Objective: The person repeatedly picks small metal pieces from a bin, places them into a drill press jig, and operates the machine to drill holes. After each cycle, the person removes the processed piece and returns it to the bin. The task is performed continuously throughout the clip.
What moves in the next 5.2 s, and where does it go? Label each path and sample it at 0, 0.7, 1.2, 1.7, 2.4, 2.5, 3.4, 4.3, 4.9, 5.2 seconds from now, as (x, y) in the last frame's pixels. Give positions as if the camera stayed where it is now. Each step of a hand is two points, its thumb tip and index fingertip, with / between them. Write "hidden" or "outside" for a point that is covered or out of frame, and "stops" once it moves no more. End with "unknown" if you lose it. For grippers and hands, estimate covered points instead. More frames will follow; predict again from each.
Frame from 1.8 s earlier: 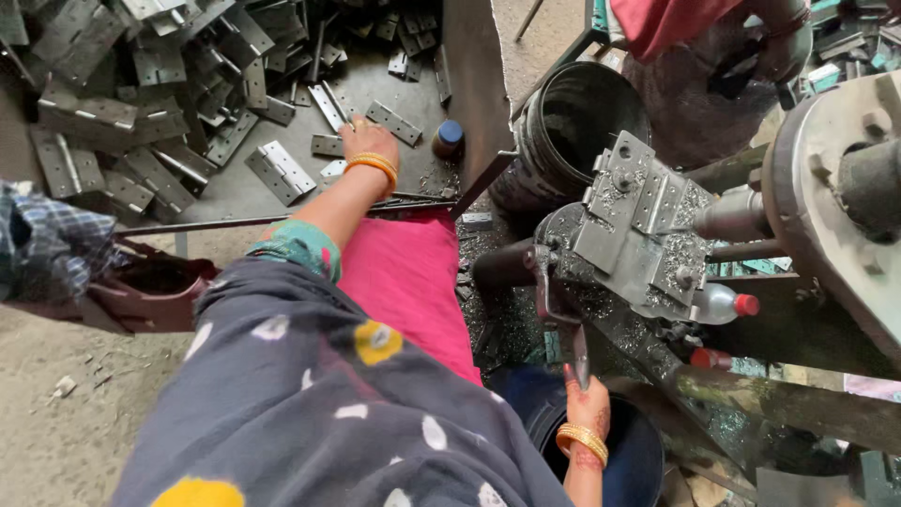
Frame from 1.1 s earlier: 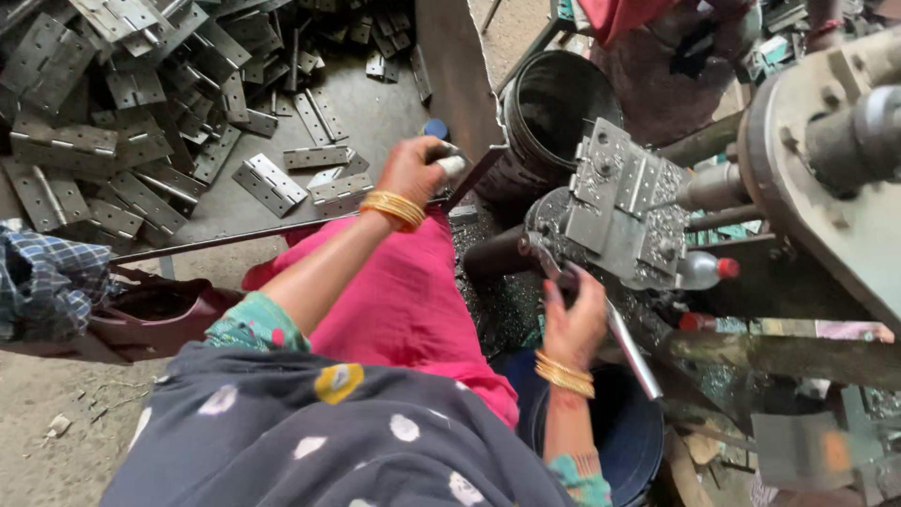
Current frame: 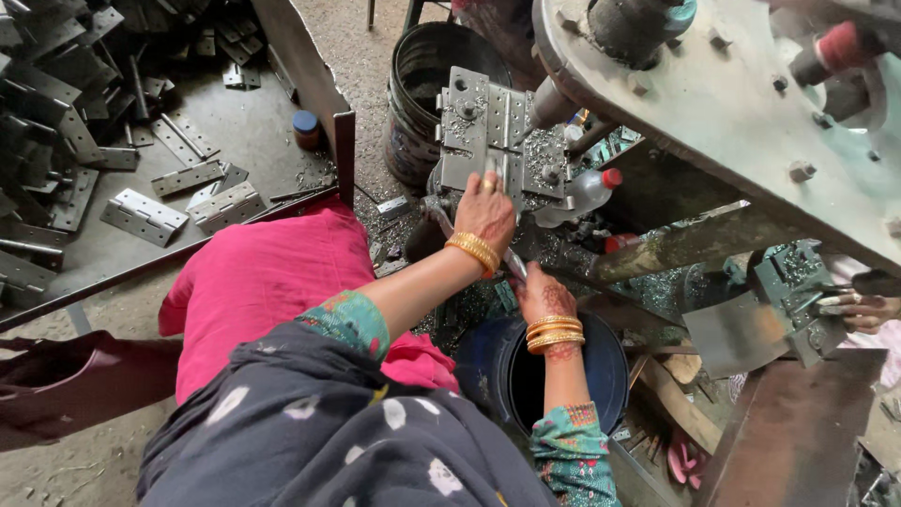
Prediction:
metal drill press lever: (504, 256) (488, 276) (497, 273) (493, 268) (496, 259) (506, 267) (487, 277) (498, 261) (508, 275) (515, 270)
steel butt hinge: (503, 175) (499, 147) (504, 142) (501, 120) (532, 167) (494, 178) (500, 157) (503, 116) stops
left hand: (502, 213)/(491, 208) (505, 193)/(488, 192) (500, 177)/(487, 177) (500, 160)/(491, 147) (545, 182)/(544, 171) (546, 178)/(537, 174) (502, 189)/(490, 173) (493, 155)/(488, 148) (270, 179)/(266, 179) (198, 211)/(183, 202)
right hand: (516, 283)/(530, 276) (493, 290)/(501, 297) (493, 294)/(504, 309) (495, 297)/(507, 307) (496, 277)/(512, 287) (499, 277)/(514, 291) (485, 295)/(495, 309) (494, 294)/(508, 300) (539, 286)/(547, 289) (548, 284)/(557, 286)

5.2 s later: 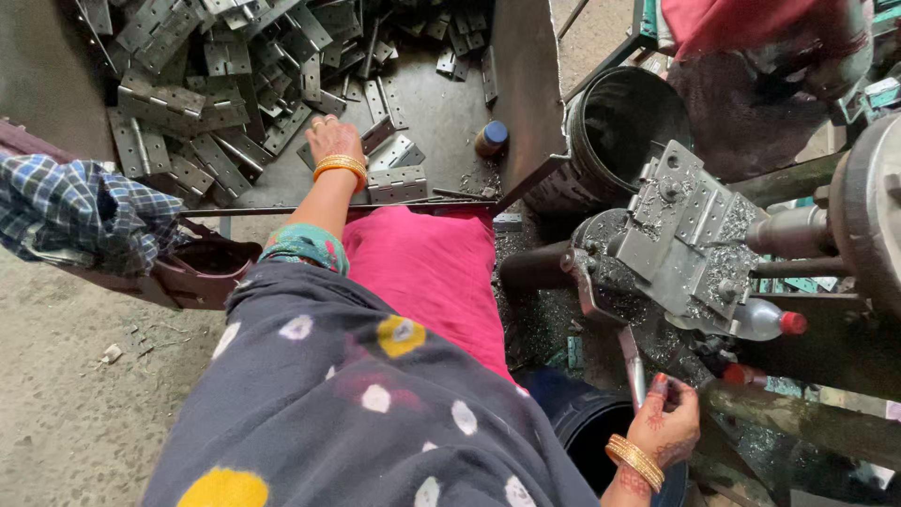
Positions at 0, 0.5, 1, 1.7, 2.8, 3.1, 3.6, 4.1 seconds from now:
metal drill press lever: (629, 349) (644, 350) (618, 348) (591, 347) (593, 343) (605, 340) (621, 341) (615, 339)
steel butt hinge: (369, 138) (597, 265) (675, 301) (697, 256) (707, 210) (686, 232) (684, 256) (676, 248)
left hand: (351, 157)/(341, 142) (574, 254)/(582, 237) (636, 263)/(639, 244) (656, 270)/(643, 258) (663, 234)/(659, 218) (652, 248)/(651, 228) (676, 272)/(662, 271) (654, 265)/(638, 260)
right hand: (661, 382)/(667, 387) (549, 280)/(575, 259) (661, 317)/(672, 293) (577, 357)/(586, 366) (585, 361)/(591, 372) (595, 369)/(610, 368) (616, 359)/(625, 361) (603, 356)/(612, 367)

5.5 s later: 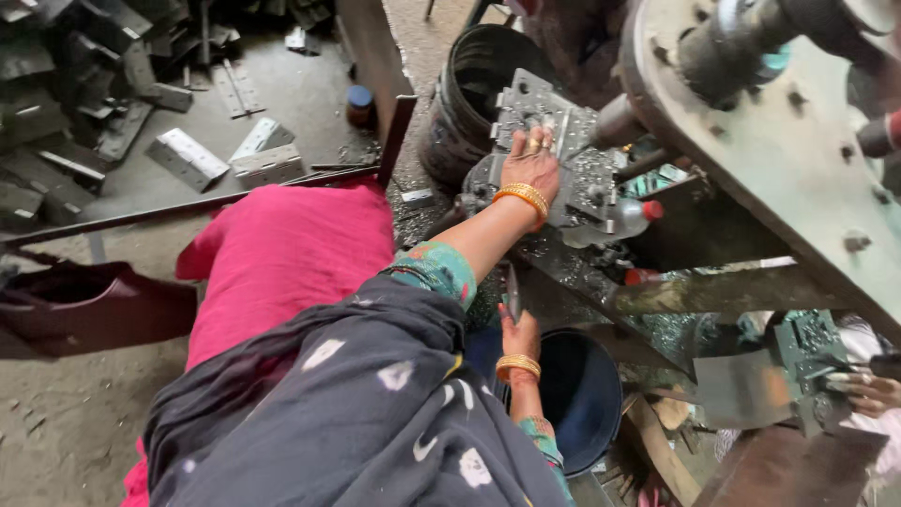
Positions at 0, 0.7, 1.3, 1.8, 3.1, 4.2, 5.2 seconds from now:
metal drill press lever: (511, 289) (535, 255) (545, 257) (508, 273) (508, 271) (526, 268) (514, 278)
steel butt hinge: (268, 166) (256, 143) (540, 169) (550, 158) (549, 136) (538, 198) (554, 160)
left hand: (547, 160)/(545, 136) (271, 157)/(257, 142) (548, 208)/(540, 199) (535, 187)/(524, 190) (542, 171)/(539, 162) (533, 223)/(542, 212) (547, 187)/(536, 174)
right hand: (498, 305)/(513, 313) (581, 255)/(589, 263) (572, 241)/(577, 253) (507, 283)/(515, 296) (504, 288)/(512, 306) (560, 268)/(561, 276) (504, 289)/(513, 303)

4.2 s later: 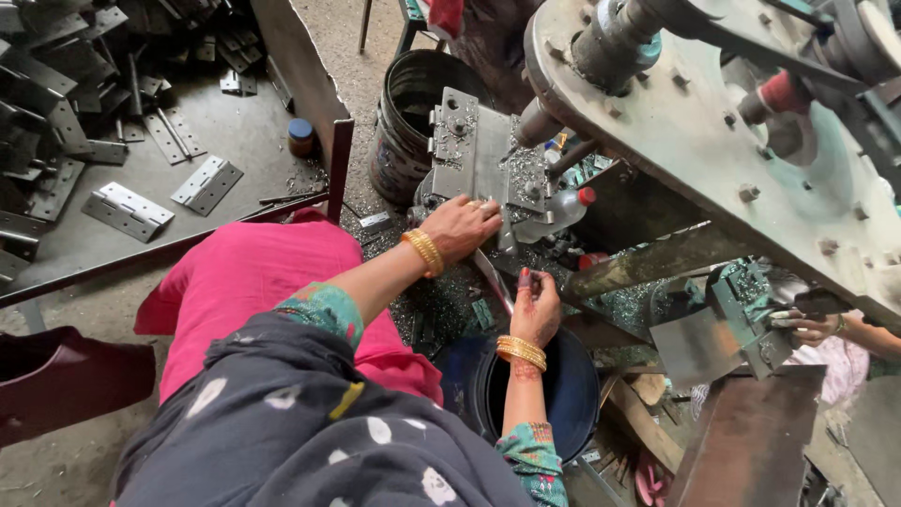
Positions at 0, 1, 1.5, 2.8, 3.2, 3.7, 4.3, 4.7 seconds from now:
metal drill press lever: (490, 275) (483, 286) (483, 279) (497, 272) (513, 279) (517, 290) (495, 283) (499, 267)
steel butt hinge: (487, 206) (499, 167) (490, 137) stops
steel butt hinge: (206, 184) (206, 184) (206, 184) (240, 194) (238, 195) (238, 195) (238, 195) (250, 183)
steel butt hinge: (173, 135) (173, 135) (173, 135) (173, 135) (182, 169) (188, 165) (197, 160) (197, 160)
left hand: (489, 229)/(497, 218) (498, 194)/(486, 183) (489, 178)/(477, 172) (239, 203)/(241, 203) (239, 155)/(235, 158) (258, 99)/(235, 37) (265, 144)/(261, 107) (239, 179)/(224, 160)
right hand: (522, 269)/(526, 277) (475, 298)/(487, 310) (477, 300)/(488, 313) (538, 282)/(544, 293) (554, 282)/(559, 295) (561, 277)/(567, 289) (532, 292)/(538, 302) (534, 282)/(541, 293)

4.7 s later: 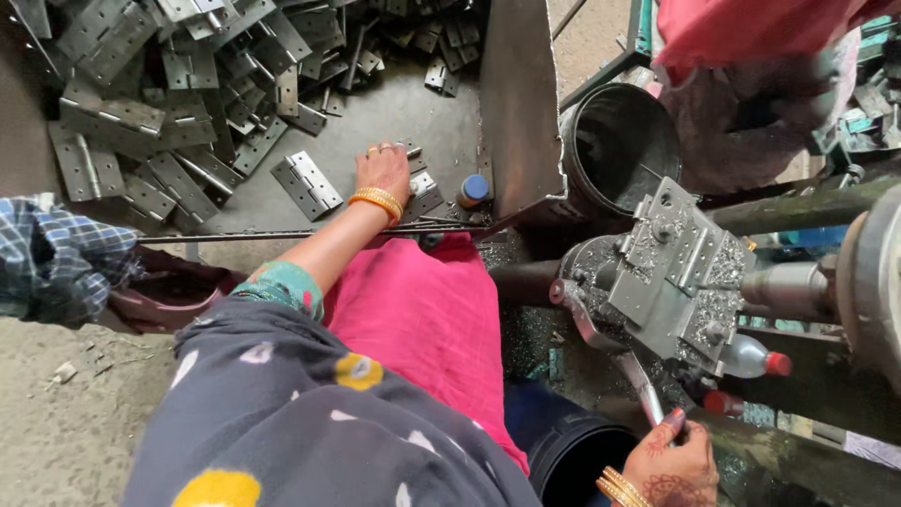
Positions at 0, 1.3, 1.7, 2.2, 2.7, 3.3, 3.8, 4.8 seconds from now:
metal drill press lever: (636, 377) (622, 362) (579, 370) (580, 376) (588, 370) (617, 386) (617, 372) (579, 370)
steel butt hinge: (417, 194) (665, 295) (677, 283) (669, 282) (688, 264) (661, 349) (660, 328) (685, 273)
left hand: (403, 179)/(396, 157) (644, 318)/(635, 299) (646, 303)/(639, 281) (640, 294)/(632, 280) (648, 278)/(643, 265) (625, 338)/(638, 325) (630, 325)/(626, 304) (660, 280)/(656, 260)
right hand: (676, 415)/(677, 428) (625, 390)/(636, 399) (564, 390)/(571, 396) (574, 398)/(583, 405) (572, 403)/(578, 413) (639, 405)/(653, 403) (636, 394)/(643, 397) (574, 384)/(578, 395)

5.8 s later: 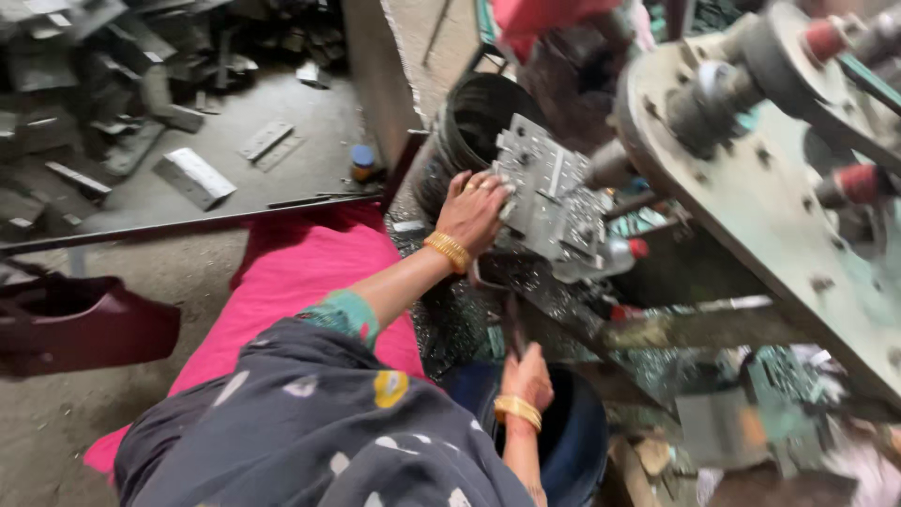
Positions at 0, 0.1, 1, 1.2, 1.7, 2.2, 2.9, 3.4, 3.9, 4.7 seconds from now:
metal drill press lever: (514, 321) (536, 309) (537, 278) (530, 276) (521, 310) (514, 312) (514, 310) (503, 313) (530, 297) (522, 299)
steel butt hinge: (270, 145) (270, 145) (339, 172) (496, 201) (550, 211) (555, 197) (552, 185) (553, 165) (548, 242) (545, 205)
left hand: (498, 212)/(507, 188) (395, 198)/(390, 187) (330, 176)/(332, 159) (479, 208)/(481, 190) (546, 238)/(535, 235) (544, 220)/(538, 209) (534, 212)/(532, 201) (543, 197)/(539, 182) (529, 260)/(538, 238) (545, 231)/(533, 219)
right hand: (513, 348)/(529, 353) (545, 332)/(560, 333) (557, 286)/(572, 291) (546, 287)/(563, 290) (517, 337)/(532, 345) (506, 337)/(516, 352) (505, 332)/(514, 346) (500, 328)/(512, 343) (529, 325)/(552, 318) (517, 327)/(532, 335)

